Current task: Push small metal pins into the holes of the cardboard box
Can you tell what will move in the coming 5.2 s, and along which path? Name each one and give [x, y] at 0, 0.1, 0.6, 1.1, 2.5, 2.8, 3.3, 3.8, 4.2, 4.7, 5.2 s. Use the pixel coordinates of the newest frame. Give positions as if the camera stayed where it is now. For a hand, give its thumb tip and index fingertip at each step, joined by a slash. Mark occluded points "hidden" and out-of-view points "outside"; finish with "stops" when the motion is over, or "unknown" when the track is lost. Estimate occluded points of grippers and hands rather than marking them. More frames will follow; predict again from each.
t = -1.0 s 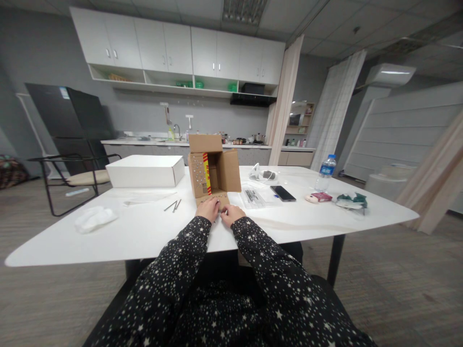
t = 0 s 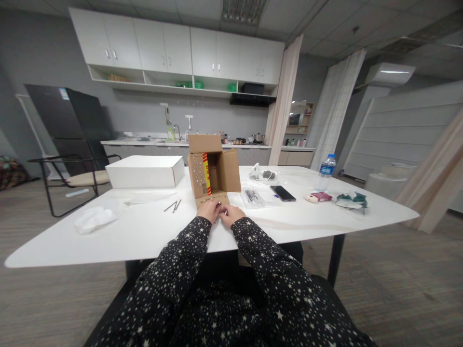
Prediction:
left hand: [220, 207]/[221, 206] [219, 207]/[221, 205] [220, 207]/[223, 202] [219, 204]/[223, 199] [225, 203]/[230, 199] [224, 202]/[229, 197] [225, 202]/[229, 198] [226, 201]/[229, 198] [224, 198]/[227, 195] [222, 198]/[225, 194] [218, 196]/[221, 192]

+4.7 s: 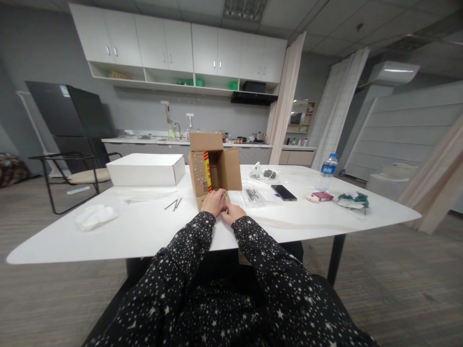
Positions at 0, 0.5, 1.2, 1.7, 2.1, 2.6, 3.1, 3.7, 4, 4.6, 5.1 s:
left hand: [223, 196]/[226, 193] [219, 194]/[222, 190] [216, 192]/[219, 188] [219, 194]/[223, 188] [219, 195]/[224, 187] [222, 197]/[223, 188] [223, 199]/[224, 191] [220, 203]/[222, 197] [217, 197]/[217, 197] [214, 200]/[210, 195] [215, 197]/[212, 198]

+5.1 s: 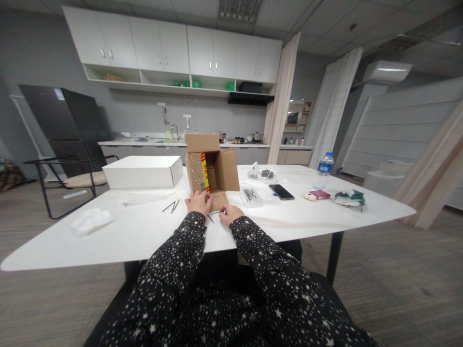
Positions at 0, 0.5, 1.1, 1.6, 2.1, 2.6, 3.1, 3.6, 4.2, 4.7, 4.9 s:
left hand: [212, 198]/[210, 199] [211, 197]/[212, 197] [214, 195]/[215, 193] [213, 193]/[215, 192] [213, 193]/[215, 192] [212, 192]/[214, 191] [212, 192]/[215, 190] [213, 194]/[218, 190] [216, 200]/[219, 195] [222, 205]/[223, 206] [222, 208]/[224, 208]

